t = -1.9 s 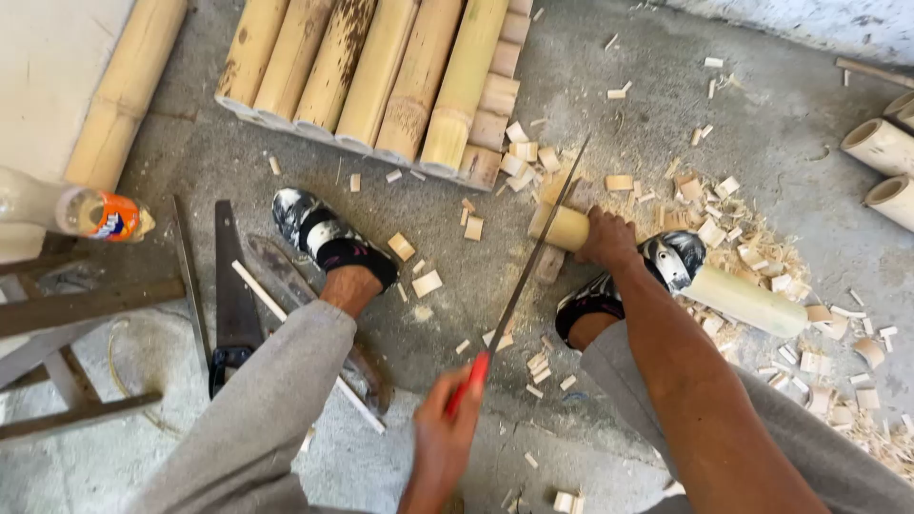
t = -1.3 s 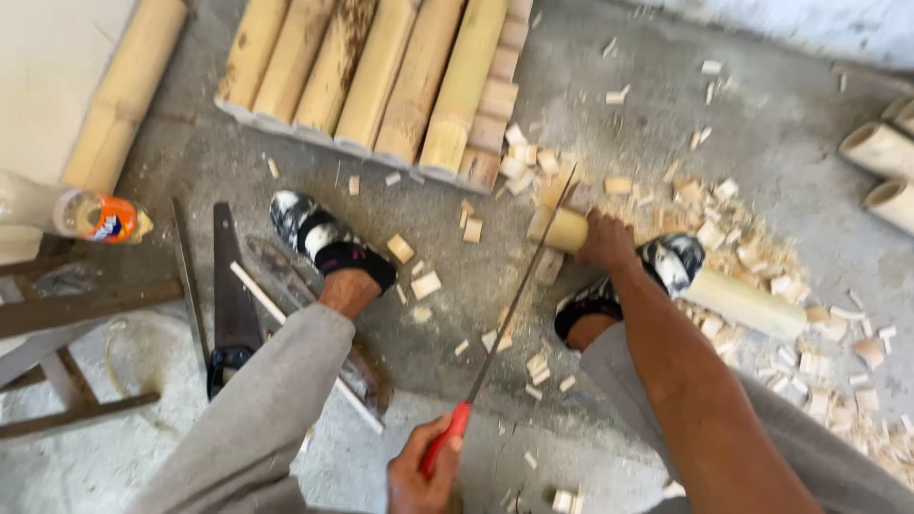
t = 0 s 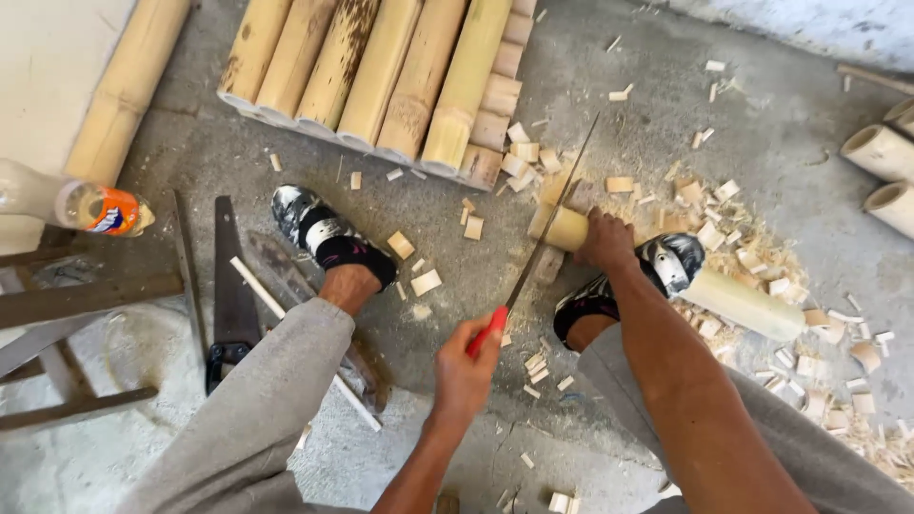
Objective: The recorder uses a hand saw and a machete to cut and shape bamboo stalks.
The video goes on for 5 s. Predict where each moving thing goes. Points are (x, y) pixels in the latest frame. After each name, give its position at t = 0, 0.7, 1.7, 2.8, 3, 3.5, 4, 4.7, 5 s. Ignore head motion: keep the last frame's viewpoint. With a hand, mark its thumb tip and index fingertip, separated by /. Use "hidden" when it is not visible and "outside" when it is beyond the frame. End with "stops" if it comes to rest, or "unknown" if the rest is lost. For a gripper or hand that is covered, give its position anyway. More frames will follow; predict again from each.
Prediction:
red-handled hand saw: (537, 246) (522, 280) (547, 225) (518, 309) (523, 302) (521, 304) (535, 259) (525, 287) (523, 285)
left hand: (495, 333)/(491, 320) (472, 383)/(469, 365) (505, 332)/(501, 318) (478, 419)/(472, 400) (485, 410)/(476, 387) (483, 412)/(478, 392) (500, 356)/(495, 339) (488, 394)/(482, 376) (483, 387)/(475, 368)
right hand: (575, 260)/(594, 217) (579, 262)/(597, 221) (589, 231)/(603, 204) (576, 261)/(597, 217) stops

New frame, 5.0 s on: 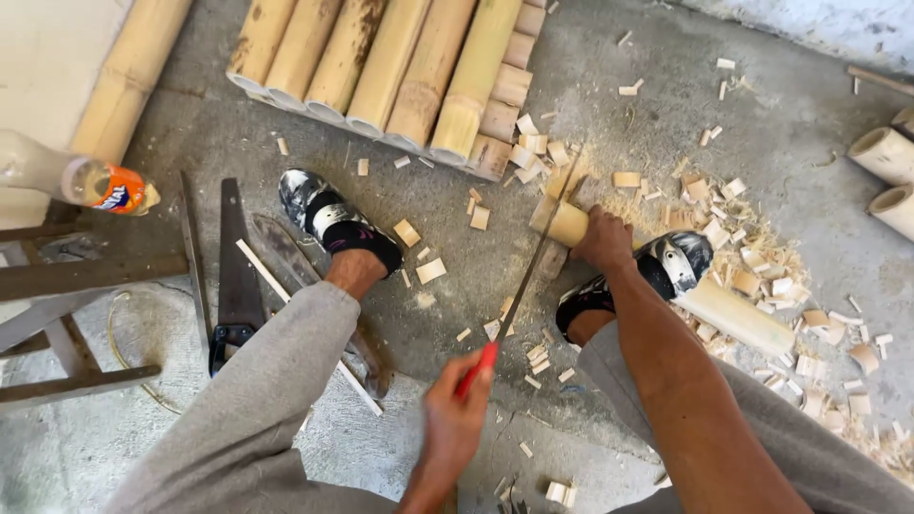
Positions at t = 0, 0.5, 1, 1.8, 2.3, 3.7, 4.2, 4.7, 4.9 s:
red-handled hand saw: (524, 278) (531, 267) (537, 257) (495, 348) (538, 243) (507, 335) (504, 340) (532, 248) (496, 243)
left hand: (481, 378)/(473, 359) (492, 365)/(488, 349) (501, 356)/(495, 340) (451, 453)/(445, 432) (503, 333)/(498, 320) (465, 448)/(459, 426) (465, 448)/(457, 426) (490, 352)/(483, 328) (444, 390)/(434, 361)
right hand: (572, 255)/(593, 216) (580, 257)/(596, 218) (576, 256)/(595, 216) (572, 260)/(591, 219) (576, 257)/(593, 222) (575, 258)/(594, 220) (573, 259)/(593, 221) (568, 251)/(591, 206) (552, 235)/(570, 201)

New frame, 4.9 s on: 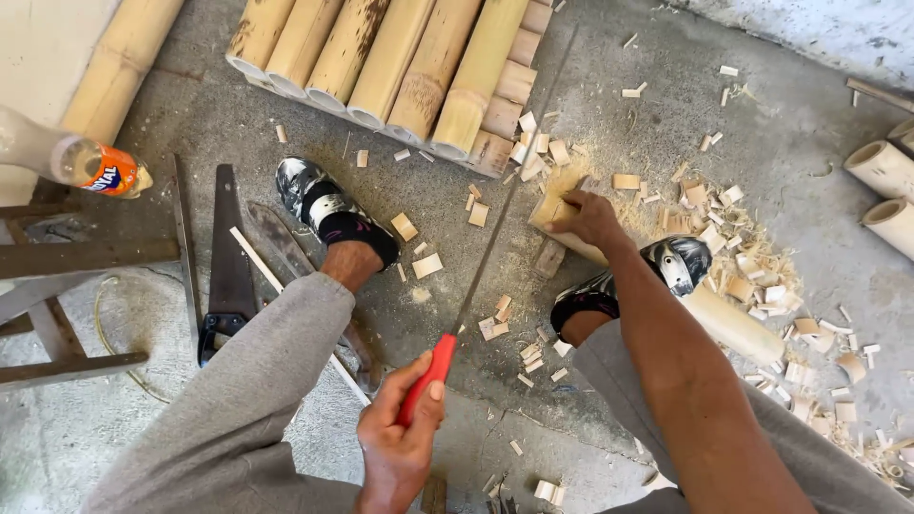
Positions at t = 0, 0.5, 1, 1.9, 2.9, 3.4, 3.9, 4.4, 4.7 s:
red-handled hand saw: (493, 238) (485, 264) (494, 284) (494, 326) (506, 307) (539, 240) (534, 249) (535, 249) (505, 304)
pale yellow bamboo stalk: (700, 303) (700, 302) (695, 287) (704, 277) (702, 286) (698, 296) stops
left hand: (437, 389)/(427, 359) (430, 399)/(424, 373) (444, 398)/(438, 375) (451, 412)/(445, 392) (456, 425)/(451, 406) (500, 331)/(495, 318) (495, 357)/(494, 346) (494, 358)/(489, 346) (468, 409)/(462, 388)
right hand: (547, 231)/(565, 197) (581, 263)/(596, 214) (592, 245)/(597, 214) (579, 238)/(590, 203) (575, 243)/(590, 205) stops

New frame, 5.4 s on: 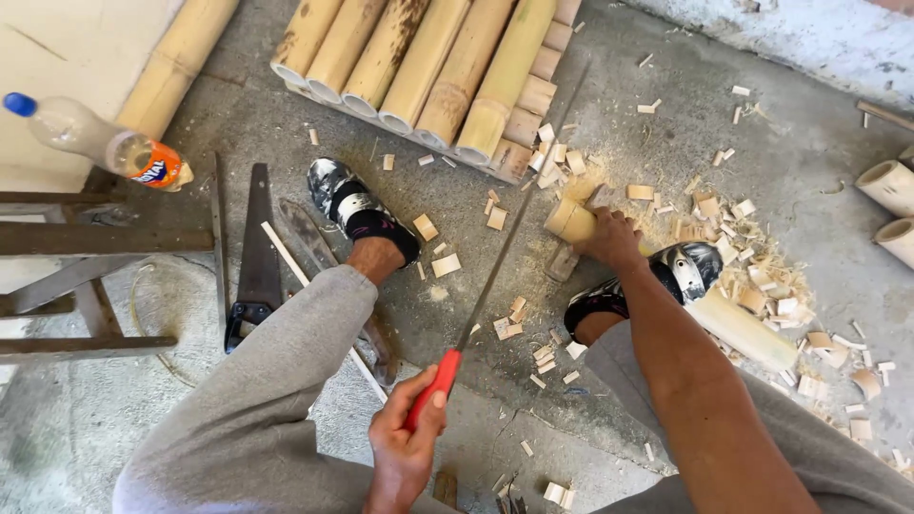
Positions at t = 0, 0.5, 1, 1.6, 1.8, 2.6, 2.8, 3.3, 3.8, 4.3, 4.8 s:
red-handled hand saw: (501, 257) (451, 356) (466, 354) (494, 363) (490, 360) (483, 301) (493, 281) (513, 228) (527, 233) (531, 252) (538, 251)
pale yellow bamboo stalk: (707, 310) (653, 361) (653, 361) (713, 336) (720, 349) (756, 235) (768, 196) (687, 207) (700, 216) (708, 212) (718, 216)
left hand: (444, 397)/(439, 371) (428, 446)/(422, 424) (451, 441)/(442, 420) (463, 459)/(453, 435) (457, 457)/(447, 433) (472, 368)/(455, 349) (470, 361)/(455, 340) (481, 346)/(464, 321) (483, 345)/(466, 319) (487, 353)/(473, 325) (488, 354)/(478, 329)
right hand: (576, 248)/(594, 213) (660, 168)/(669, 155) (755, 294)/(754, 302) (702, 311)/(700, 310) (736, 296)/(722, 292) unknown

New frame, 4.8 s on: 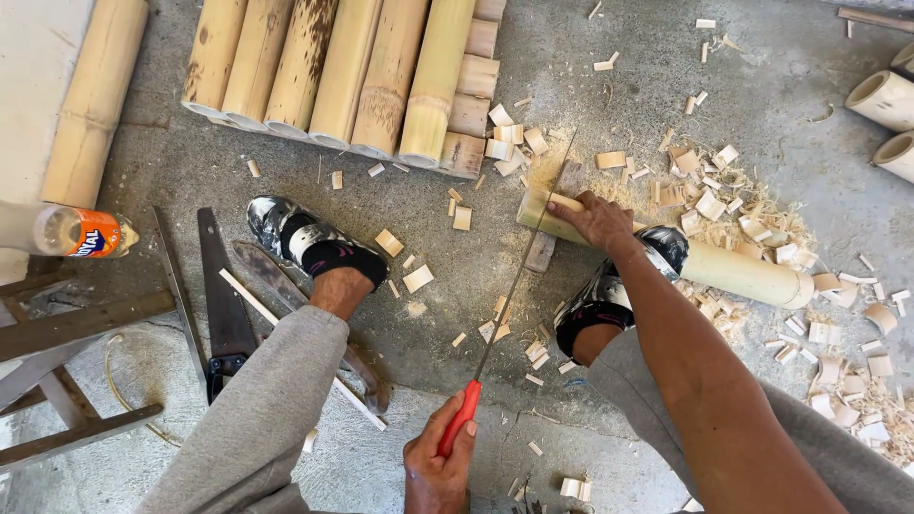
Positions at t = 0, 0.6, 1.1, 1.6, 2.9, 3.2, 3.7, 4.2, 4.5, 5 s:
red-handled hand saw: (510, 297) (494, 335) (508, 300) (528, 254) (537, 238) (517, 279) (528, 249) (531, 244) (499, 309) (495, 316)
left hand: (469, 425)/(455, 396) (449, 464)/(439, 436) (464, 420)/(458, 395) (485, 369)/(479, 349) (497, 340)/(493, 325) (478, 388)/(472, 368) (481, 364)/(476, 346) (485, 353)/(482, 337) (453, 423)/(449, 405) (448, 428)/(443, 408)
right hand: (549, 210)/(574, 206) (550, 209)/(574, 203) (550, 209)/(574, 202) (551, 208)/(576, 202) (550, 213)/(578, 203) (564, 250)/(580, 205) stops

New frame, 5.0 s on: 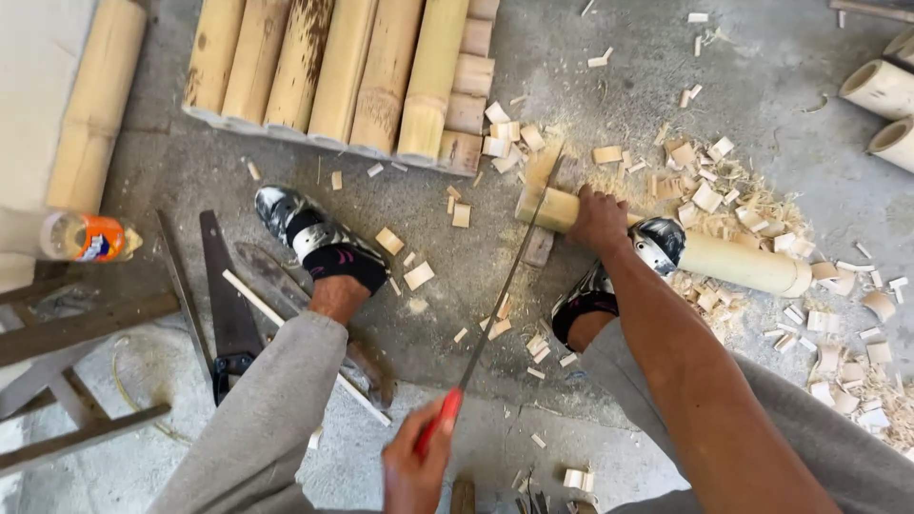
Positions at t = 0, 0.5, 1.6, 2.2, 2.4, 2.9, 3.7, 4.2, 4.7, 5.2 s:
red-handled hand saw: (496, 310) (491, 320) (513, 275) (525, 253) (525, 247) (498, 320) (525, 236) (515, 275) (511, 282) (522, 250)
pale yellow bamboo stalk: (693, 253) (689, 256) (695, 258) (694, 266) (692, 268) (695, 263) (698, 263) (698, 271) (702, 270) (696, 280)
left hand: (452, 421)/(447, 401) (447, 429)/(443, 409) (465, 389)/(463, 375) (486, 350)/(482, 335) (490, 344)/(486, 330) (467, 427)/(461, 407) (487, 343)/(481, 328) (478, 381)/(470, 362) (474, 393)/(467, 375) (492, 345)/(486, 332)

